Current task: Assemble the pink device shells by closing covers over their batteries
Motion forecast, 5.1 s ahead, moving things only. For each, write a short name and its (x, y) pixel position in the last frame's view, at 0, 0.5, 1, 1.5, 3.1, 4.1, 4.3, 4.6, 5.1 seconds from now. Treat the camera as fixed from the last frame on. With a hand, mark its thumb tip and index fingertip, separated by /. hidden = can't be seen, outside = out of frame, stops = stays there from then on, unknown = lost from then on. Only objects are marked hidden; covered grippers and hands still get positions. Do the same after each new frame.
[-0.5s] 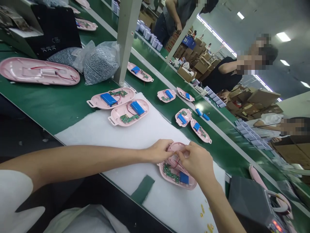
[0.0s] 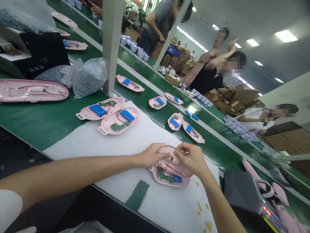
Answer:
pink shell cover: (172, 157) (180, 174) (224, 143) (238, 161) stops
pink shell base with battery: (170, 177) (161, 176) (216, 146) (223, 155) hidden hidden hidden hidden hidden
pink shell base with battery: (175, 121) (175, 121) (185, 122) (150, 136) hidden (139, 135) stops
pink shell base with battery: (193, 133) (193, 133) (193, 133) (181, 129) hidden (191, 211) (180, 215) (187, 212) (188, 218)
pink shell cover: hidden hidden hidden hidden hidden outside (218, 213) (210, 204) (209, 217)
left hand: (172, 156)/(169, 155) (165, 158)/(175, 157) (186, 133)/(181, 118) (149, 147)/(149, 127) unknown
right hand: (176, 152)/(176, 155) (163, 194)/(168, 155) (210, 143)/(222, 144) (176, 137)/(179, 121) unknown

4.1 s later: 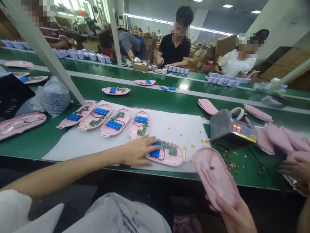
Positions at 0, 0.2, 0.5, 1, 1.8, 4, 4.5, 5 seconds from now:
pink shell base with battery: (165, 153) (159, 161) (169, 159) (168, 161) (165, 161) (187, 106) stops
pink shell cover: (216, 178) (195, 150) (188, 148) (188, 156) (181, 156) (165, 142) (164, 140) (169, 140)
left hand: (151, 165)/(160, 149) (145, 180)/(155, 164) (168, 168)/(172, 156) (150, 147)/(152, 150) (152, 143)/(152, 145) (158, 133)/(153, 137) (156, 135)/(157, 136) (152, 136)/(156, 138)
right hand: (210, 185)/(213, 169) (191, 159)/(192, 147) (191, 143)/(187, 140) (191, 152)/(189, 149) (186, 154)/(183, 152) (244, 137)/(233, 143) (168, 133)/(168, 137) (157, 132)/(158, 135)

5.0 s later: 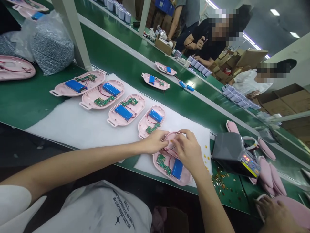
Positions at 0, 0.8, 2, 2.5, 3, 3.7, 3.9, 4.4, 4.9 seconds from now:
pink shell base with battery: (155, 82) (155, 82) hidden (173, 159) (179, 166) (175, 168) stops
pink shell cover: (173, 144) (167, 151) (208, 115) stops
pink shell cover: hidden hidden hidden hidden outside (199, 166) (203, 167) (194, 165) (188, 153)
left hand: (169, 142)/(171, 145) (168, 151)/(174, 152) unknown
right hand: (175, 139)/(174, 142) (181, 160)/(181, 158) outside unknown

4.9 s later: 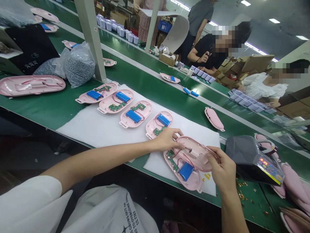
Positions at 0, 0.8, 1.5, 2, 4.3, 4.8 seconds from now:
pink shell base with battery: (159, 125) (159, 125) (159, 125) (159, 125) hidden (177, 153)
pink shell cover: (196, 153) (183, 147) (180, 145) (182, 147) hidden (203, 110)
left hand: (184, 150)/(182, 142) (189, 144)/(179, 142) (184, 141)/(182, 142) (178, 141)/(177, 143) unknown
right hand: (206, 152)/(202, 150) (273, 178)/(252, 176) (191, 142)/(188, 145) (182, 138)/(182, 141) unknown

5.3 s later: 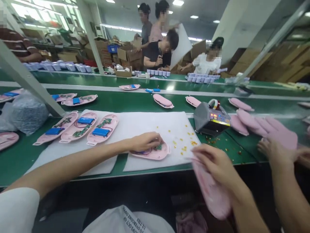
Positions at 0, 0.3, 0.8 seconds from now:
pink shell base with battery: (150, 151) (134, 159) (140, 154)
pink shell cover: (211, 188) (167, 141) (155, 139)
left hand: (160, 143)/(162, 145) (124, 146)/(131, 143) (126, 142)/(128, 146)
right hand: (191, 145)/(188, 144) (153, 126)/(152, 121) (151, 130)/(149, 131)

